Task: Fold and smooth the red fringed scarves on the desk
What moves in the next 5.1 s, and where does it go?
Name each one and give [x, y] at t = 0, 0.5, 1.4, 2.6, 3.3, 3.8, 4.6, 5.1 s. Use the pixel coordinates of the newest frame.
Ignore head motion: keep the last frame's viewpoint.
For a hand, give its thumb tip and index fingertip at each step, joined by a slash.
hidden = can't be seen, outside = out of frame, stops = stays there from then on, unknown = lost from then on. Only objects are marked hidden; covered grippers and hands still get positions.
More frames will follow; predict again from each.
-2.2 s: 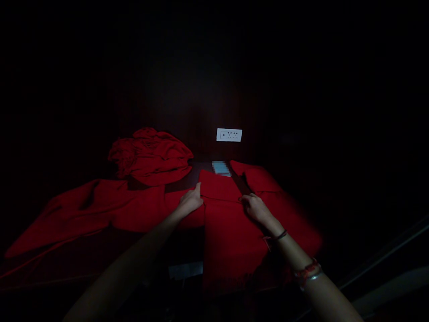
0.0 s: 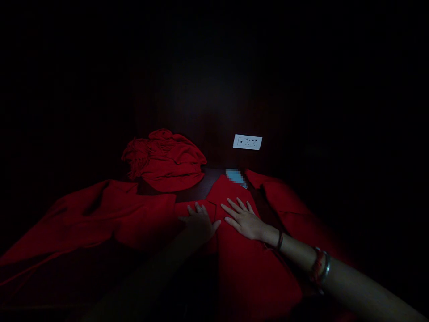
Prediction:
long red fringed scarf: [233, 228] [234, 228] [233, 230] [229, 229] [228, 227] [222, 227] [218, 224] [219, 222]
left hand: [219, 220]/[204, 206] [219, 220]/[204, 207] [209, 208]/[207, 209] [220, 214]/[209, 194] [222, 220]/[214, 204] [213, 215]/[202, 202] [164, 220]/[159, 202] [120, 190]/[111, 179]
right hand: [225, 221]/[221, 206] [247, 224]/[244, 207] [264, 225]/[259, 216] [250, 235]/[242, 220] [239, 227]/[237, 210] [220, 212]/[217, 197] [221, 211]/[222, 199] [224, 210]/[225, 198]

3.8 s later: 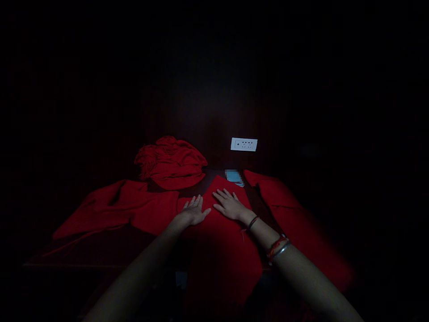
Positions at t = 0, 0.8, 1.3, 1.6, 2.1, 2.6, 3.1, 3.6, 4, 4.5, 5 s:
long red fringed scarf: [218, 219] [215, 217] [216, 215] [227, 202] [230, 216] [229, 219] [242, 220] [240, 222] [238, 217] [237, 218] [236, 215]
left hand: [210, 209]/[201, 199] [168, 212]/[164, 197] [134, 186]/[127, 178] [213, 173]/[213, 157] [225, 189]/[226, 185] [212, 198]/[218, 196] [211, 197]/[217, 193] [210, 190]/[212, 188] [218, 188]/[218, 183] [222, 182]/[219, 177] [219, 176]/[223, 174]
right hand: [215, 205]/[214, 194] [217, 206]/[219, 196] [221, 205]/[223, 195] [245, 178]/[235, 175] [246, 197]/[254, 180] [258, 205]/[250, 200] [288, 209]/[280, 191] [219, 213]/[215, 204] [224, 209]/[222, 198] [221, 216]/[217, 204] [221, 222]/[215, 207]

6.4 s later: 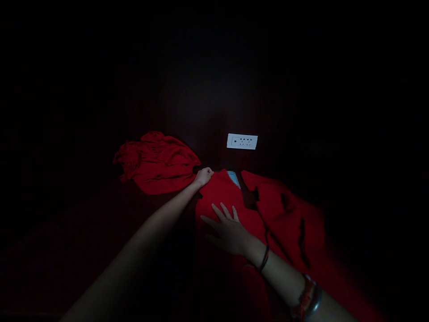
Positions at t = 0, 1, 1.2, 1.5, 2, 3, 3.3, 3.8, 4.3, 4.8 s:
long red fringed scarf: [225, 224] [225, 224] [224, 223] [225, 222] [223, 217] [224, 214] [224, 215] [223, 217] [228, 225] [229, 231]
left hand: [212, 172]/[213, 175] [216, 171]/[216, 172] [212, 176]/[209, 180] [206, 190]/[200, 191] [204, 192]/[203, 188] [201, 194]/[196, 190] [199, 196]/[197, 192] [197, 197]/[193, 198] [191, 191]/[189, 189] [209, 214]/[211, 199]

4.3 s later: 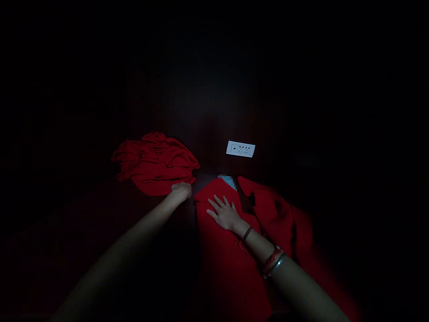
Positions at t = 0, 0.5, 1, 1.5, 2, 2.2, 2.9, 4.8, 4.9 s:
long red fringed scarf: [227, 228] [229, 233] [234, 232] [232, 236] [225, 242] [225, 240] [220, 241] [173, 228] [175, 230]
left hand: [191, 193]/[188, 191] [210, 217]/[212, 202] [207, 215]/[208, 198] [211, 229]/[219, 218] [196, 238]/[210, 240] [199, 236]/[211, 240] [198, 225]/[201, 231] [188, 227]/[195, 214] [203, 221]/[206, 215]
right hand: [207, 211]/[208, 200] [235, 212]/[237, 206] [255, 205]/[257, 206] [240, 216]/[237, 209] [235, 255]/[229, 232] [237, 246]/[232, 228] [235, 256]/[227, 234] unknown

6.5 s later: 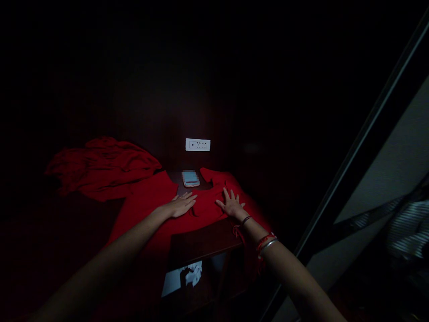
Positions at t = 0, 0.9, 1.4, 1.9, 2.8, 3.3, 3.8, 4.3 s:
long red fringed scarf: [153, 217] [151, 221] [168, 217] [169, 222] [163, 216] [160, 218] stops
left hand: [195, 202]/[197, 196] [141, 206]/[146, 200] [154, 210]/[155, 201] [142, 209]/[149, 203] [142, 215]/[139, 204] [133, 228]/[130, 201] [126, 216]/[135, 212] [120, 233]/[133, 214]
right hand: [216, 200]/[224, 188] [228, 197]/[224, 182] [235, 185]/[233, 184] [199, 197]/[191, 191] [176, 193]/[177, 194] [171, 200]/[170, 192] [175, 195]/[170, 186] [170, 188]/[164, 178]

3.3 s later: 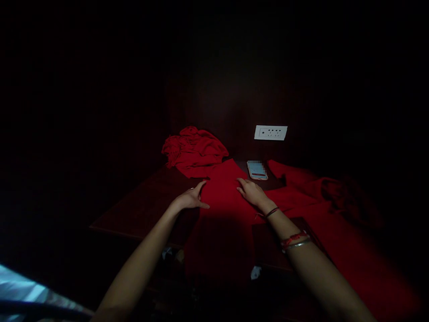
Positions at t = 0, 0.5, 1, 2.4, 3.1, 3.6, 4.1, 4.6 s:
long red fringed scarf: [228, 204] [228, 204] [228, 204] [230, 202] [229, 204] [229, 203] [236, 203] [241, 201]
left hand: [208, 206]/[206, 182] [204, 194]/[209, 192] [200, 208]/[208, 194] [213, 191]/[212, 178] [209, 181]/[210, 177] [215, 188]/[218, 181] [225, 198]/[228, 187] [224, 195]/[227, 185]
right hand: [238, 189]/[237, 181] [243, 186]/[239, 175] [241, 178]/[236, 167] [259, 192]/[258, 191] [259, 185]/[259, 183] [245, 188]/[242, 178] [242, 200]/[241, 184] [285, 212]/[277, 215]

